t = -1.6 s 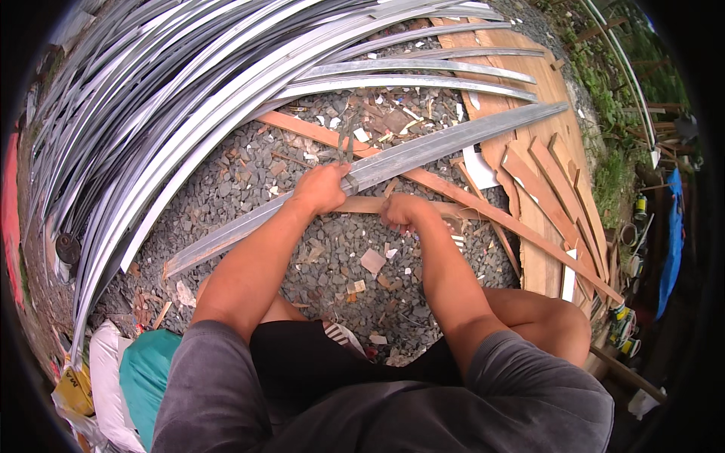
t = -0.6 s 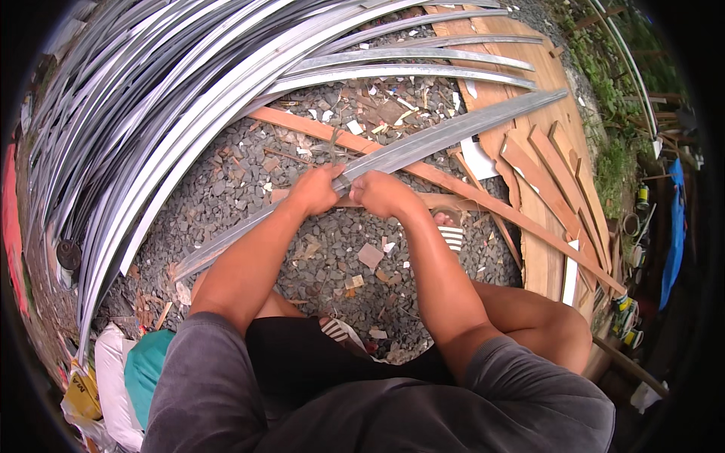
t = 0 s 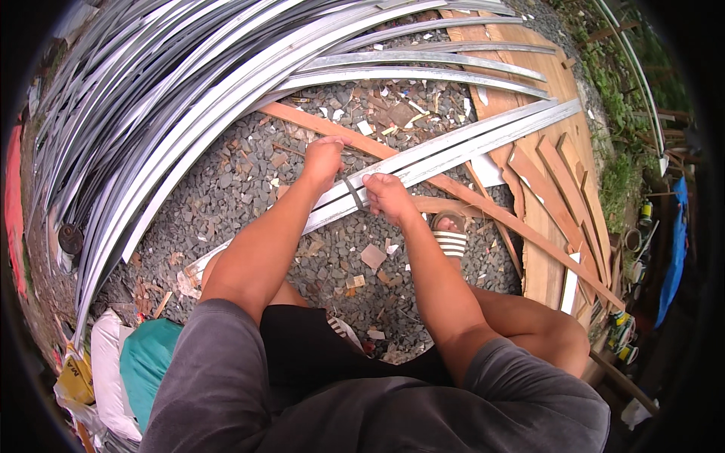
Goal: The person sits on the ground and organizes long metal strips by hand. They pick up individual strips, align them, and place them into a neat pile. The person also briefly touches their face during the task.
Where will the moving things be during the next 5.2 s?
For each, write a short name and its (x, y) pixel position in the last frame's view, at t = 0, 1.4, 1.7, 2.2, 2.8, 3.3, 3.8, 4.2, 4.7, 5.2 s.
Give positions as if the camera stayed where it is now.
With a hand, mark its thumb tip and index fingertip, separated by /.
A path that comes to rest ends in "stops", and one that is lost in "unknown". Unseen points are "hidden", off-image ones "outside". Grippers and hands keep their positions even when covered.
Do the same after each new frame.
bundle of silver metal channels: (391, 172) (375, 159) (359, 166) (346, 166) (334, 177) (360, 159) (393, 149) (380, 156) (385, 151) (364, 154)
gray-green tie strap: (352, 191) (353, 157) (343, 158) (328, 173) (330, 174) (310, 179) (311, 177) (324, 189) (329, 169) (327, 176)
left hand: (340, 144)/(349, 141) (341, 157)/(342, 153) (335, 159)/(338, 155) (309, 169)/(310, 164) (329, 179)/(332, 179) (325, 181)/(314, 180) (317, 189)/(318, 195) (321, 179)/(322, 185) (326, 183)/(325, 187) (331, 199)/(330, 199)
right hand: (364, 172)/(370, 187) (359, 124)/(350, 137) (345, 127)/(338, 140) (322, 129)/(320, 141) (336, 169)/(343, 173) (306, 166)/(311, 167) (316, 155)/(322, 156) (316, 171)/(327, 193) (335, 144)/(333, 154) (336, 120)/(328, 129)

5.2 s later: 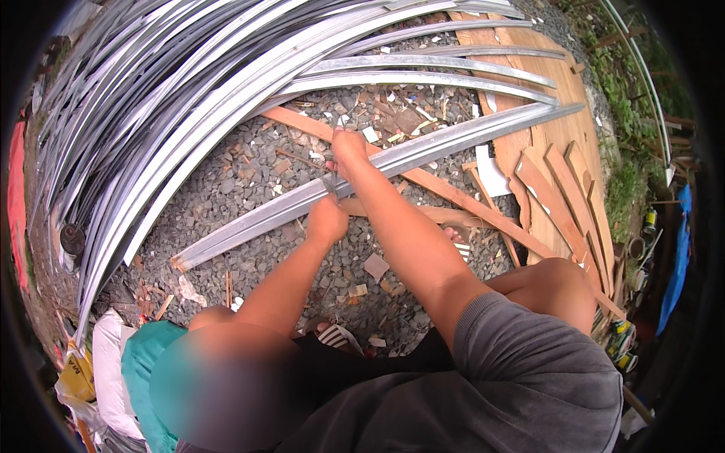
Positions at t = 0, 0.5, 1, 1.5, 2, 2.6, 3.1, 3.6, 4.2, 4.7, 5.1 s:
bundle of silver metal channels: (383, 163) (383, 163) (383, 163) (383, 163) (376, 170) (380, 171) (389, 170) (389, 169) (417, 168) (418, 169) (401, 172)
gray-green tie strap: (331, 183) (331, 189) (329, 187) (326, 184) (329, 186) (324, 189) (321, 187) (323, 189) (311, 180) (310, 169) (316, 179)
left hand: (335, 206)/(334, 206) (337, 225)/(336, 219) (337, 224)/(335, 227) (336, 208)/(330, 214) (325, 187)/(327, 175) (318, 174)/(310, 173) (309, 162)/(309, 173) (312, 169)/(320, 173) (317, 180)/(310, 177) (309, 175)/(313, 167) (312, 186)/(314, 179)
right hand: (340, 125)/(332, 135) (307, 125)/(304, 134) (318, 131)/(319, 142) (342, 159)/(346, 159) (327, 196)/(334, 202) (335, 194)/(335, 199) (338, 205)/(337, 205) (335, 215)/(331, 212) (317, 174)/(318, 175) (319, 167)/(317, 172) (320, 166)/(324, 171)

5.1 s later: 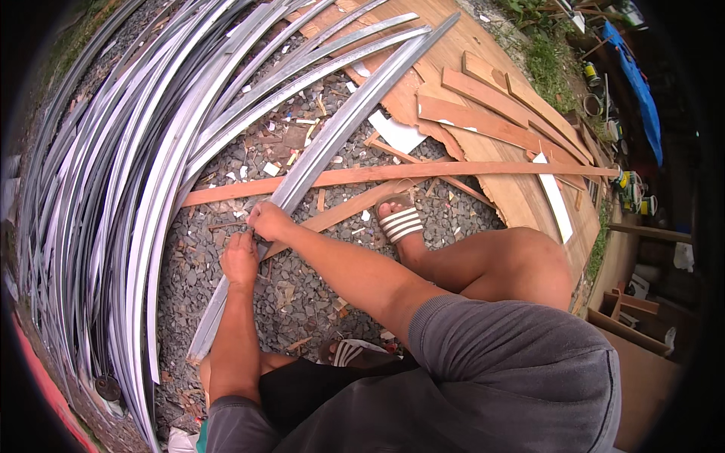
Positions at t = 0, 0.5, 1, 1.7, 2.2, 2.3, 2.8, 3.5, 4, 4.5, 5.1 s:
bundle of silver metal channels: (289, 195) (287, 201) (290, 198) (285, 204) (284, 206) (277, 208) (281, 207) (295, 175) (297, 165) (301, 160) (263, 231)
gray-green tie strap: (252, 232) (269, 227) (279, 222) (273, 218) (277, 218) (273, 219) hidden hidden hidden hidden (250, 248)
left hand: (251, 240)/(249, 233) (269, 228)/(272, 233) (272, 226)/(273, 227) (279, 243)/(279, 241) (294, 244)/(294, 243) (289, 245)/(289, 244) (290, 227)/(280, 220) (263, 210)/(255, 197) (247, 213)/(239, 204) (230, 218)/(223, 211) (251, 257)/(232, 241)
right hand: (249, 219)/(255, 221) (269, 221)/(278, 224) (280, 217)/(278, 222) (278, 179)/(276, 184) (254, 181)/(254, 185) (247, 181)/(247, 187) (273, 78)/(246, 61) (390, 91)/(376, 81) (326, 77)/(329, 71) (313, 89)/(314, 78) (313, 136)/(303, 100)

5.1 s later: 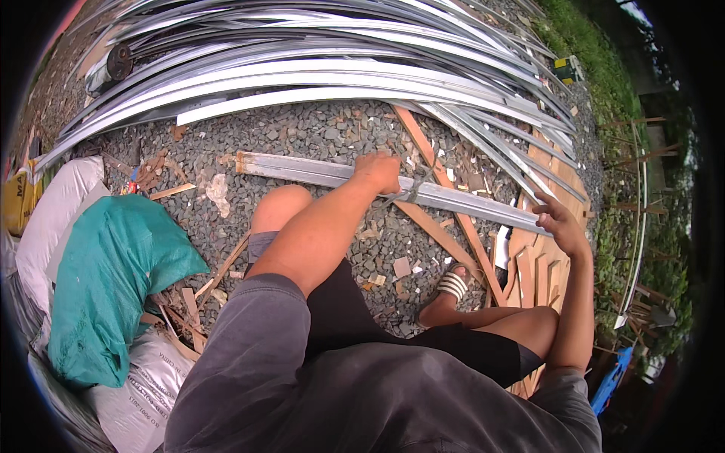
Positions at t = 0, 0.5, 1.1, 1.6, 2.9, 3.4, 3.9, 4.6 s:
bundle of silver metal channels: (425, 193) (452, 201) (456, 200) (441, 190) (486, 204) (486, 203) (490, 207) (486, 211)
gray-green tie strap: (415, 189) (429, 164) hidden hidden hidden hidden hidden hidden
left hand: (396, 190)/(394, 166) (423, 208)/(439, 180) (422, 197)/(433, 185) (399, 188)/(411, 170) (431, 200)/(451, 176) (441, 229)/(461, 212) (440, 231)/(457, 215) (438, 228)/(451, 212)
right hand: (539, 217)/(536, 196) (578, 275)/(580, 243) (549, 278)/(557, 248) (537, 258)/(544, 221) (536, 282)/(540, 249) (509, 224)/(517, 194) (503, 225)/(513, 204) (530, 295)/(537, 250)

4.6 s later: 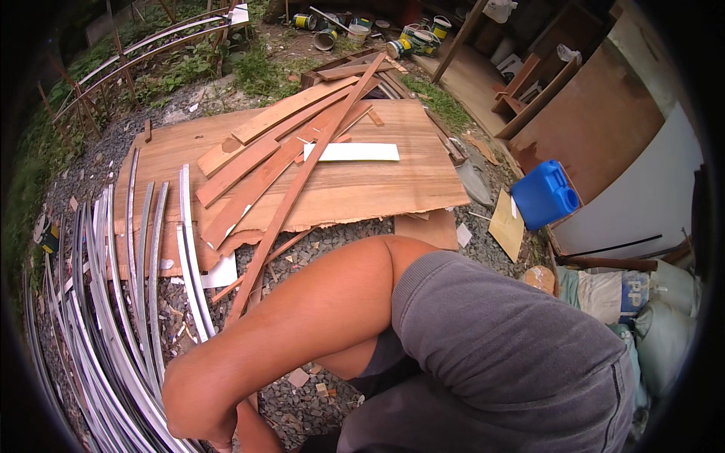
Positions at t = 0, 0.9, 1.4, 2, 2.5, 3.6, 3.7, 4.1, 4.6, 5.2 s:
bundle of silver metal channels: (201, 311) (240, 356) (247, 373) (254, 409) (235, 439) (251, 431) (255, 437) (254, 437) (245, 436) (252, 443)
left hand: (246, 351)/(226, 345) (254, 360)/(239, 367) (262, 385)/(246, 391) (263, 398)/(235, 400) unknown
right hand: (240, 451)/(198, 421) outside outside (270, 452)/(214, 442) (230, 420)/(189, 401) (218, 375)/(189, 367) (217, 377)/(188, 369) (214, 375)/(185, 368) (208, 374)/(183, 368) (202, 377)/(176, 368)

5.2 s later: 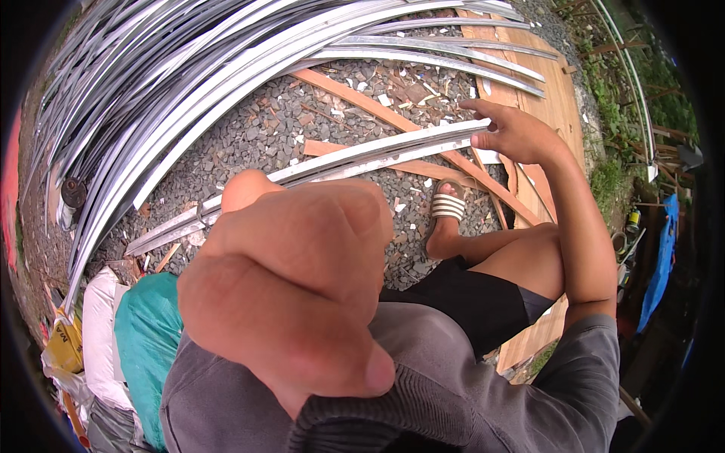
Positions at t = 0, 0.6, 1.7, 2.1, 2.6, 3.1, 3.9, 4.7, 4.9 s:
bundle of silver metal channels: (346, 162) (329, 168) (324, 162) (396, 149) (401, 152) stops
left hand: (398, 375)/(383, 379) (439, 355)/(435, 317) (456, 297)/(472, 270) (385, 177)/(377, 161) (372, 168)/(366, 161) stops
right hand: (470, 141)/(464, 104) (465, 142)/(461, 101) (483, 146)/(477, 110) (475, 151)/(473, 120) (473, 149)/(476, 119) (474, 150)/(480, 121) (480, 151)/(484, 122) (475, 143)/(482, 119) (479, 144)/(484, 115)

